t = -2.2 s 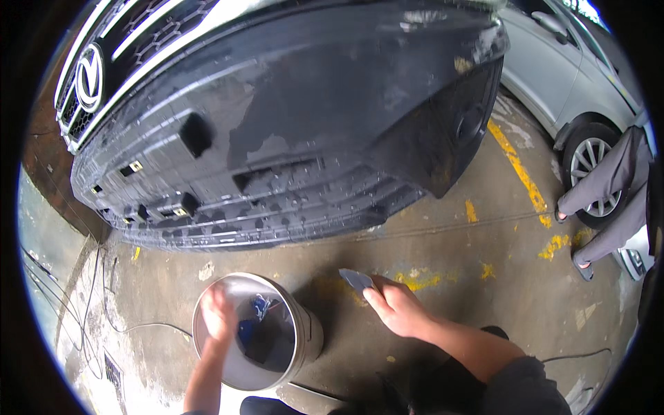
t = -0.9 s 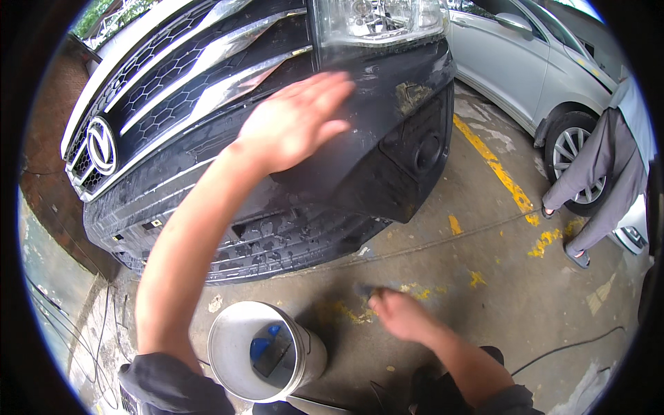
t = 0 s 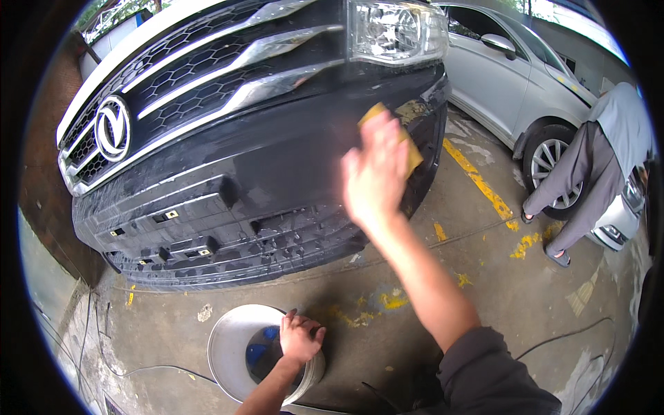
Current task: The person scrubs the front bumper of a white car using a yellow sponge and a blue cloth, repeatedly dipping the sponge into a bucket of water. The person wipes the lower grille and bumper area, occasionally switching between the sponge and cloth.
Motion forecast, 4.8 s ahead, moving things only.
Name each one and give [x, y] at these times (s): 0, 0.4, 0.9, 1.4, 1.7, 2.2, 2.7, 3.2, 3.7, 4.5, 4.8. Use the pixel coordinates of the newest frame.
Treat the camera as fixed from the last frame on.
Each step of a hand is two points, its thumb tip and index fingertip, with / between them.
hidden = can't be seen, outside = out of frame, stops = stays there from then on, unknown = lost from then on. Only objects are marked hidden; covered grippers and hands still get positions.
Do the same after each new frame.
yellow-backed dark sandpaper sheet: [391, 140] [317, 173] [289, 151] [313, 205] [356, 260] [350, 207] [350, 190] [319, 194] [285, 199] [378, 195] [401, 208]
left hand: [322, 331]/[318, 325] [324, 324]/[321, 318] [325, 331]/[317, 324] [333, 270]/[319, 254] [354, 269]/[342, 260] [348, 272]/[338, 259] [307, 295]/[303, 292] [308, 297]/[301, 298] [309, 296]/[304, 295] [298, 300]/[293, 301] [298, 301]/[292, 300]
right hand: [345, 154]/[368, 123] [292, 202]/[281, 162] [278, 193]/[243, 157] [316, 227]/[286, 212] [344, 253]/[342, 254] [344, 210]/[342, 202] [335, 189]/[345, 186] [305, 198]/[318, 192] [275, 204]/[283, 194] [362, 194]/[375, 190] [386, 204]/[400, 207]

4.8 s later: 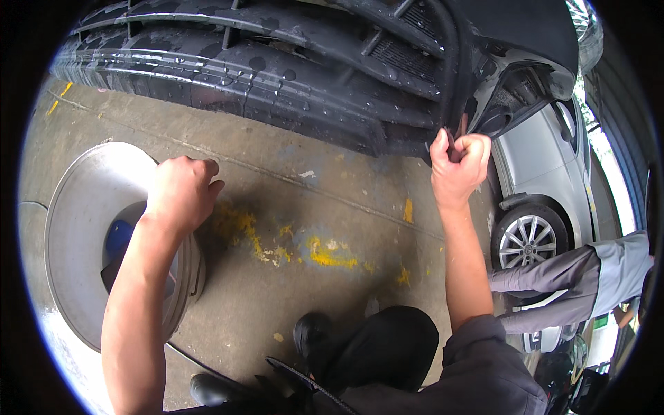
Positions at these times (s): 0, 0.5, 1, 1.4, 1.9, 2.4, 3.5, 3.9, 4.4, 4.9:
yellow-backed dark sandpaper sheet: [455, 151] [476, 74] [477, 95] [481, 100] [478, 47] [480, 38] [471, 39] [489, 64] [476, 22] [469, 108]
right hand: [438, 131]/[457, 150] [449, 56]/[478, 61] [443, 86]/[471, 90] [447, 82]/[470, 86] [445, 29]/[470, 43] [443, 17]/[470, 43] [443, 32]/[464, 46] [466, 50]/[487, 47] [438, 12]/[470, 8] [444, 91]/[468, 92]

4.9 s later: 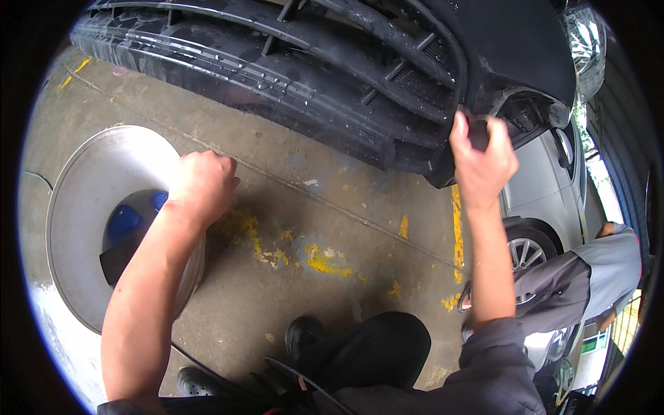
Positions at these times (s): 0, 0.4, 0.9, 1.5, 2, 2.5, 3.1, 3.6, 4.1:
yellow-backed dark sandpaper sheet: [477, 133] [456, 174] [476, 130] [455, 187] [456, 187] [463, 149] [459, 173] [446, 184] [392, 268]
left hand: [232, 183]/[220, 181] [235, 182]/[222, 180] [219, 177]/[212, 173] [228, 176]/[222, 169] [230, 178]/[227, 169] [222, 173]/[219, 167] [231, 173]/[229, 166] [299, 207]/[302, 196] [406, 282]/[394, 246]
right hand: [456, 116]/[477, 119] [447, 158]/[458, 169] [455, 109]/[475, 114] [440, 175]/[453, 183] [438, 172]/[460, 183] [428, 142]/[464, 142] [434, 165]/[460, 165] [423, 177]/[447, 183] [391, 254]/[396, 248]

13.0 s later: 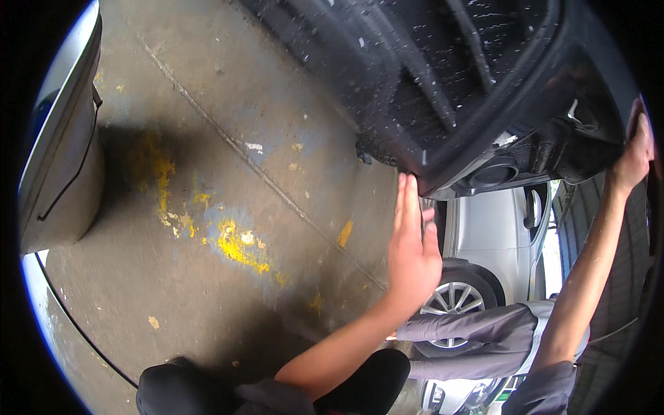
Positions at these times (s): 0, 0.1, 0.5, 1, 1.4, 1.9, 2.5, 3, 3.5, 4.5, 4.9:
yellow-backed dark sandpaper sheet: [418, 192] [422, 192] [452, 166] [443, 155] [310, 182] hidden hidden hidden hidden hidden hidden
left hand: [425, 221]/[405, 173] [425, 230]/[412, 181] [447, 216]/[461, 166] [438, 212]/[463, 155] [281, 228]/[300, 172] unknown

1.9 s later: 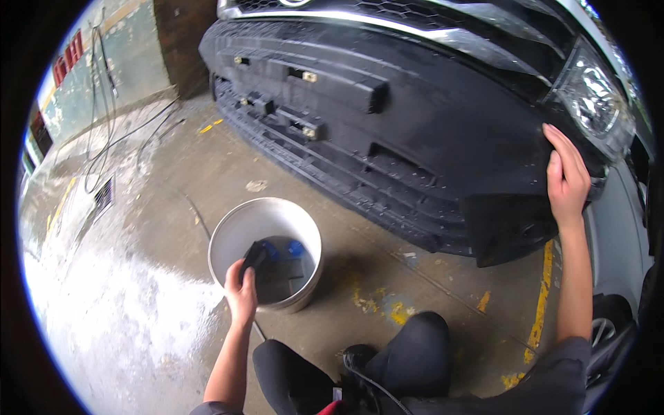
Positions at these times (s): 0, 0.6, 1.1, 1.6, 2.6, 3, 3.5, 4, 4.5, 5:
yellow-backed dark sandpaper sheet: [252, 258] [254, 270] [268, 258] [272, 241] [490, 227] [429, 106] [411, 90] [422, 76] [411, 80] [395, 88]
white plastic bucket: [266, 254] [266, 254] [266, 254] [261, 258] [238, 230] stops
left hand: [252, 270]/[248, 263] [249, 273]/[246, 274] [229, 279]/[213, 270] [213, 242]/[209, 236] [265, 222]/[256, 229] [272, 47]/[274, 48] [250, 41]/[238, 41] [252, 36]/[241, 40] [255, 41]/[243, 40] [250, 46]/[240, 43]
right hand: [553, 159]/[543, 139] [264, 265]/[273, 267] [275, 260]/[283, 258] [281, 233]/[287, 241] [471, 227]/[487, 213] [398, 139]/[400, 80] [372, 122]/[375, 71] [393, 116]/[394, 62] [375, 110]/[381, 64] [364, 107]/[370, 68]

